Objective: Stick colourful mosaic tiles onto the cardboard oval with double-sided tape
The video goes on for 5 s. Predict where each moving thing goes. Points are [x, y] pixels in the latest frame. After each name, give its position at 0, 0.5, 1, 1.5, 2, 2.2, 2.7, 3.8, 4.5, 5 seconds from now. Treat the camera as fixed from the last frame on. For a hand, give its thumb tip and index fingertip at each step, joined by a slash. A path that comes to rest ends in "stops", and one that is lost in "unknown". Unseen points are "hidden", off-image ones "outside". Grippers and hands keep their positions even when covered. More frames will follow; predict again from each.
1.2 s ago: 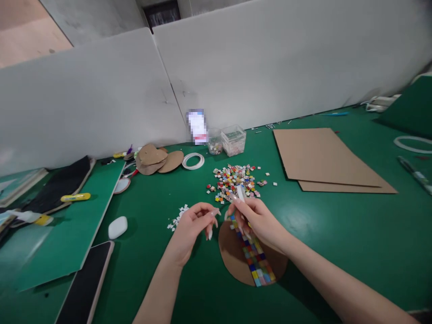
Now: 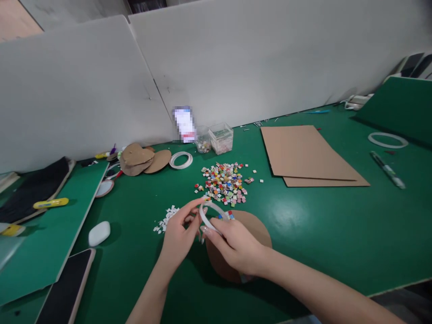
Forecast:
white double-sided tape roll: [215, 221] [216, 210] [215, 208] [217, 207] [225, 206] [224, 206] [221, 208] [218, 218] [216, 222] [218, 218]
left hand: [203, 213]/[205, 201] [211, 221]/[206, 193] [214, 222]/[203, 192] [214, 218]/[204, 190] [210, 216]/[207, 194] [210, 214]/[207, 197] [205, 212]/[209, 198] [208, 219]/[212, 216] [210, 221]/[211, 221] [209, 220]/[208, 215]
right hand: [208, 229]/[214, 241] [219, 207]/[227, 232] [218, 210]/[230, 230] [219, 207]/[230, 228] [222, 204]/[226, 214] [223, 202]/[226, 215] [222, 202]/[224, 219] [218, 209]/[235, 223] [216, 214]/[229, 230] [221, 217]/[226, 231]

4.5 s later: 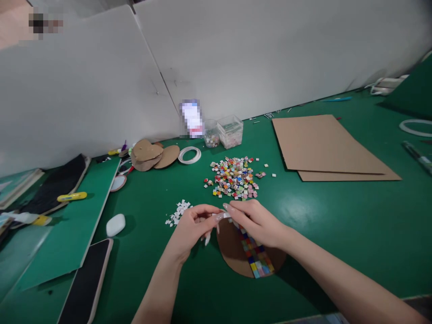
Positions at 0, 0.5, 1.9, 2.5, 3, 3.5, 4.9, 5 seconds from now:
left hand: [222, 215]/[222, 215] [220, 214]/[219, 209] [219, 212]/[225, 215] [222, 217]/[225, 214] [222, 215]/[226, 216] [218, 211]/[223, 215] [219, 210]/[222, 203] [221, 211]/[222, 202]
right hand: [228, 208]/[242, 224] [234, 211]/[239, 226] [226, 212]/[231, 227] stops

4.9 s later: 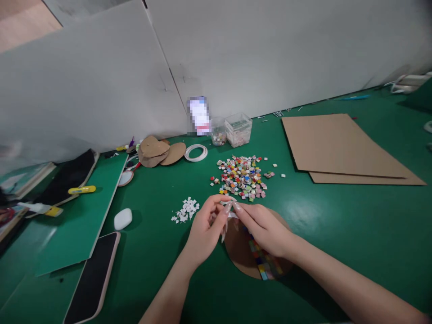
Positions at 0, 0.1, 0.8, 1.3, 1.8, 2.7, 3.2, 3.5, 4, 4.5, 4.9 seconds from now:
white double-sided tape roll: [232, 211] [232, 211] [228, 210] [236, 202] [249, 211] [245, 224] [235, 211] [236, 211] [239, 210] stops
left hand: [228, 208]/[230, 201] [229, 209]/[230, 201] [218, 205]/[211, 187] [202, 180]/[195, 171] [237, 198]/[239, 189] [244, 209]/[235, 192] [240, 217]/[243, 224] [245, 219]/[248, 222] [240, 219]/[244, 224] [243, 221]/[244, 226] [244, 220]/[246, 228]
right hand: [235, 207]/[240, 226] [236, 206]/[243, 227] [228, 217]/[229, 230] [242, 207]/[242, 223] [243, 195]/[253, 216] [239, 209]/[252, 223] [246, 197]/[257, 214] [244, 200]/[252, 210] [243, 201]/[247, 211] [242, 200]/[252, 217] [244, 200]/[250, 213]

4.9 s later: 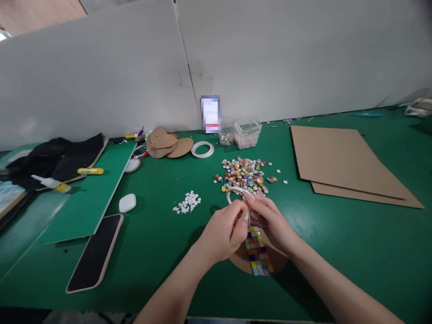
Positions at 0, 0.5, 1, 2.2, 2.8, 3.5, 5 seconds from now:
white double-sided tape roll: [242, 205] [243, 204] [241, 203] [246, 198] [247, 198] [241, 205] [241, 204]
left hand: [245, 217]/[246, 223] [243, 219]/[243, 223] [247, 219]/[246, 223] [248, 208]/[243, 217] [242, 201]/[241, 216] [237, 201]/[235, 216] [236, 202]/[233, 215]
right hand: [247, 198]/[251, 211] [246, 199]/[247, 213] [247, 199]/[246, 211] [247, 196]/[246, 212] [245, 196]/[243, 211] [243, 212]/[244, 220] [242, 211]/[235, 217]

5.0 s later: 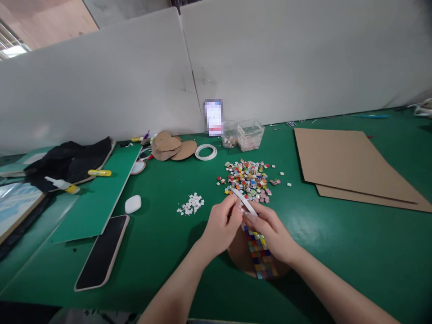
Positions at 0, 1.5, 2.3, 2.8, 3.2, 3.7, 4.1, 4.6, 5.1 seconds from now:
left hand: [239, 204]/[236, 217] [239, 205]/[235, 217] [242, 205]/[243, 217] [245, 209]/[242, 217] [243, 207]/[242, 215] [244, 214]/[244, 218] [243, 215]/[244, 219] [236, 207]/[234, 213] [197, 202]/[195, 211]
right hand: [245, 212]/[238, 219] [246, 213]/[243, 223] [251, 199]/[253, 221] [247, 200]/[252, 217] [246, 200]/[255, 218] [248, 197]/[248, 211] [247, 196]/[249, 212] [249, 194]/[259, 216] [245, 199]/[256, 220]

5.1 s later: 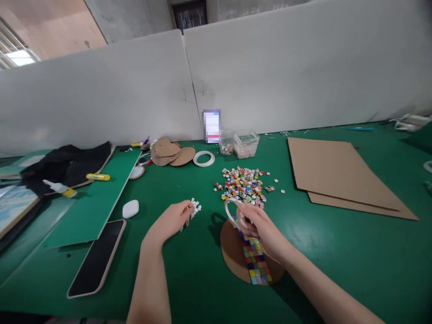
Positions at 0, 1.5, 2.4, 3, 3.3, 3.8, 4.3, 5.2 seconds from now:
white double-sided tape roll: [238, 215] [244, 209] [250, 202] stops
left hand: [194, 207]/[193, 217] [240, 208]/[243, 219] [227, 209]/[226, 222] [229, 212]/[229, 219] [229, 213]/[228, 220] [230, 215]/[230, 221] [223, 211]/[223, 218] [225, 211]/[224, 218]
right hand: [239, 205]/[250, 225] [240, 204]/[242, 212] [250, 198]/[250, 214] stops

